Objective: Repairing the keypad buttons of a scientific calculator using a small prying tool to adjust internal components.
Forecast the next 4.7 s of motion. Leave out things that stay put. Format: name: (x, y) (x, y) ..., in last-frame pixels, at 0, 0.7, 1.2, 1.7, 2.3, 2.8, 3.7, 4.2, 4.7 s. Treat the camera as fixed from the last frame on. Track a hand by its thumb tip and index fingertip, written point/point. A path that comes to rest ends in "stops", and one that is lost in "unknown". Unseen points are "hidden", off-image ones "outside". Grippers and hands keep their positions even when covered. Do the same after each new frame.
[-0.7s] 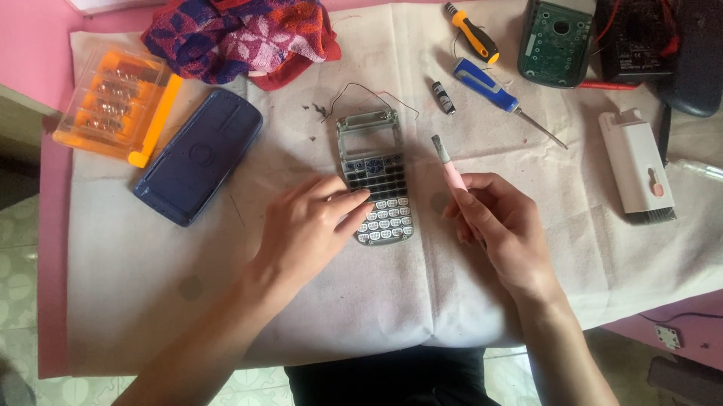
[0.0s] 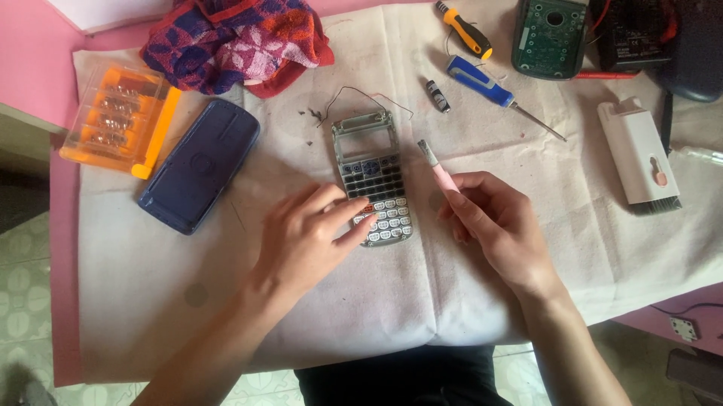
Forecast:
small pink-handled brush tool: (444, 179) (440, 181) (436, 182) (434, 183) (434, 185) (439, 181) (416, 174) (456, 174) (426, 227)
tiny black calculator key: hidden hidden hidden hidden hidden hidden (380, 203) (397, 223) (393, 187)
left hand: (369, 215)/(367, 208) (346, 206)/(351, 204) (349, 203)/(347, 208) (348, 201)/(346, 210) (346, 196)/(342, 213) (344, 199)/(342, 199) (383, 211)/(387, 211) (400, 228)/(417, 223) (391, 191)/(387, 235)
right hand: (453, 198)/(438, 195) (451, 202)/(437, 197) (446, 202)/(434, 197) (445, 202)/(434, 194) (443, 204)/(431, 195) (447, 202)/(433, 194) (374, 209)/(381, 198) (402, 223)/(417, 199) (437, 261)/(399, 272)

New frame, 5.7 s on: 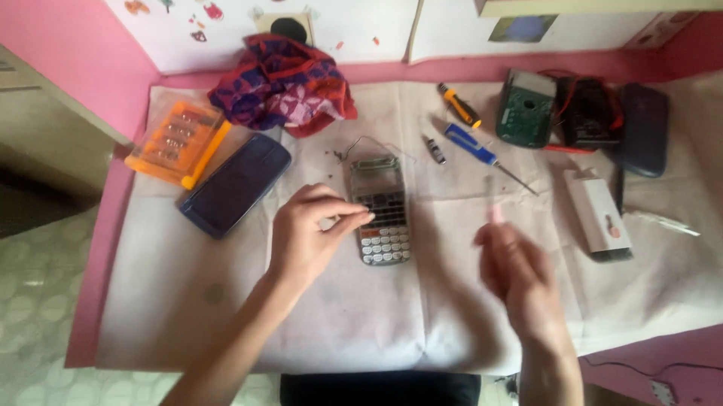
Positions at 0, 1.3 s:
small pink-handled brush tool: (494, 215) (475, 220)
left hand: (371, 217)/(365, 208) (362, 233)/(362, 226)
right hand: (502, 231)/(477, 248) (482, 229)/(458, 242)

